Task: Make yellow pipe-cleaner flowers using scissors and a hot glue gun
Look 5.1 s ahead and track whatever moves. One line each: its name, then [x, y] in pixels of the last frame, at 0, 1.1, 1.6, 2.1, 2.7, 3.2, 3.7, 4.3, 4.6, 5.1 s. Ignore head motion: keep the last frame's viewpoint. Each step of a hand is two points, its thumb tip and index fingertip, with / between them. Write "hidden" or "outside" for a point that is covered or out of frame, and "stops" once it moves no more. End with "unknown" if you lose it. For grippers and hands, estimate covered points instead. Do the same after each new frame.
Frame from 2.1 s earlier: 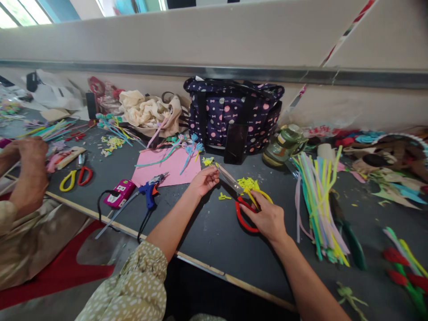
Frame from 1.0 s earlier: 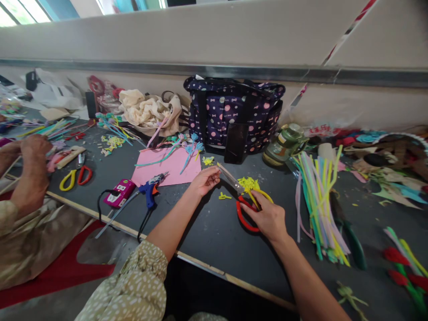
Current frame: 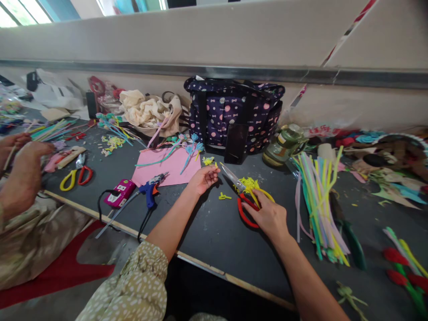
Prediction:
scissors with red and yellow handles: [245, 193] [246, 194] [251, 187] [251, 186] [251, 186] [252, 187] [246, 193] [243, 195] stops
small yellow pipe-cleaner piece: [216, 165] [218, 164] [221, 174] [214, 162] hidden hidden hidden hidden hidden hidden
small yellow pipe-cleaner piece: [228, 197] [228, 197] [228, 197] [228, 197] [229, 197] [231, 189] [219, 167] stops
left hand: [216, 169]/[215, 168] [217, 166]/[216, 166] [220, 179]/[224, 175] [216, 169]/[216, 161] [228, 196]/[227, 197] [232, 190]/[230, 190] [220, 169]/[217, 165] stops

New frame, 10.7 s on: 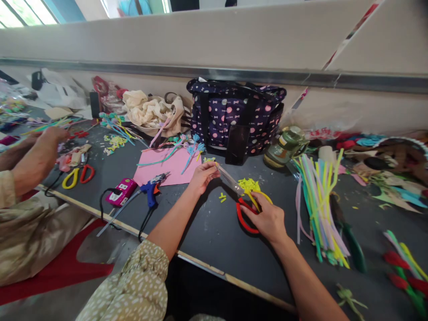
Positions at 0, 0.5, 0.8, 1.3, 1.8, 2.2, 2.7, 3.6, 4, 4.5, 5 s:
scissors with red and yellow handles: [243, 197] [244, 196] [245, 196] [245, 196] [245, 196] [246, 192] [249, 190] [254, 187] [252, 187] [252, 188] [249, 191]
small yellow pipe-cleaner piece: [221, 195] [221, 195] [221, 195] [221, 195] [221, 195] [221, 195] [221, 195] [221, 195] [223, 195] [227, 187] [227, 184]
left hand: [218, 168]/[217, 165] [219, 169]/[217, 165] [220, 170]/[218, 166] [221, 170]/[219, 168] [219, 171]/[217, 167] [219, 170]/[217, 167] [217, 169]/[215, 165] [220, 177]/[220, 175] [221, 194]/[225, 194] [224, 187]/[224, 188] [226, 185]/[227, 183]
right hand: [244, 206]/[250, 194] [244, 205]/[251, 193] [244, 205]/[251, 193] [245, 205]/[251, 194] [244, 204]/[250, 193] [244, 205]/[254, 192] [247, 202]/[256, 193] [252, 199]/[260, 192] [251, 199]/[259, 192] [250, 199]/[258, 192] [247, 201]/[254, 193]

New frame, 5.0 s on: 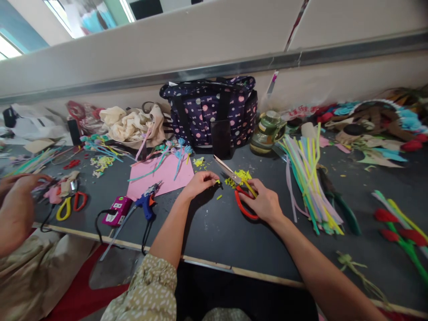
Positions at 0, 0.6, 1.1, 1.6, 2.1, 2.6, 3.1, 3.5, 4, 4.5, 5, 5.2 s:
scissors with red and yellow handles: [240, 183] [237, 187] [235, 188] [236, 188] [236, 189] [236, 189] [236, 189] [237, 188] [236, 188] stops
small yellow pipe-cleaner piece: [218, 181] [205, 165] [206, 166] [207, 166] [206, 166] [207, 166] [206, 166] [207, 166] [206, 165] [206, 167] [210, 172] [210, 172]
left hand: [217, 183]/[219, 180] [207, 169]/[205, 166] [207, 169]/[205, 166] [207, 168]/[206, 165] [207, 169]/[206, 166] [208, 169]/[207, 167] [208, 170]/[207, 167] [207, 170]/[205, 167] [205, 168]/[205, 162] [207, 169]/[207, 168] [211, 170]/[210, 170] [211, 170]/[210, 170]

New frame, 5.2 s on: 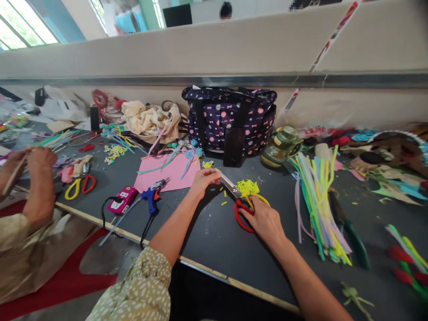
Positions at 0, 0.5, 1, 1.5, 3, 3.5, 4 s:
small yellow pipe-cleaner piece: [219, 177] [218, 174] [215, 174] [211, 170] [223, 188] [218, 175] [211, 167]
left hand: [221, 175]/[219, 175] [220, 174]/[220, 174] [218, 173]/[218, 174] [211, 172]/[212, 169] [221, 190]/[220, 190] [219, 177]/[217, 178] [213, 170]/[211, 168]
right hand: [242, 208]/[247, 200] [250, 207]/[246, 195] [250, 204]/[248, 191] [252, 206]/[251, 191] [252, 205]/[251, 190] [247, 203]/[251, 189] [243, 207]/[249, 195]

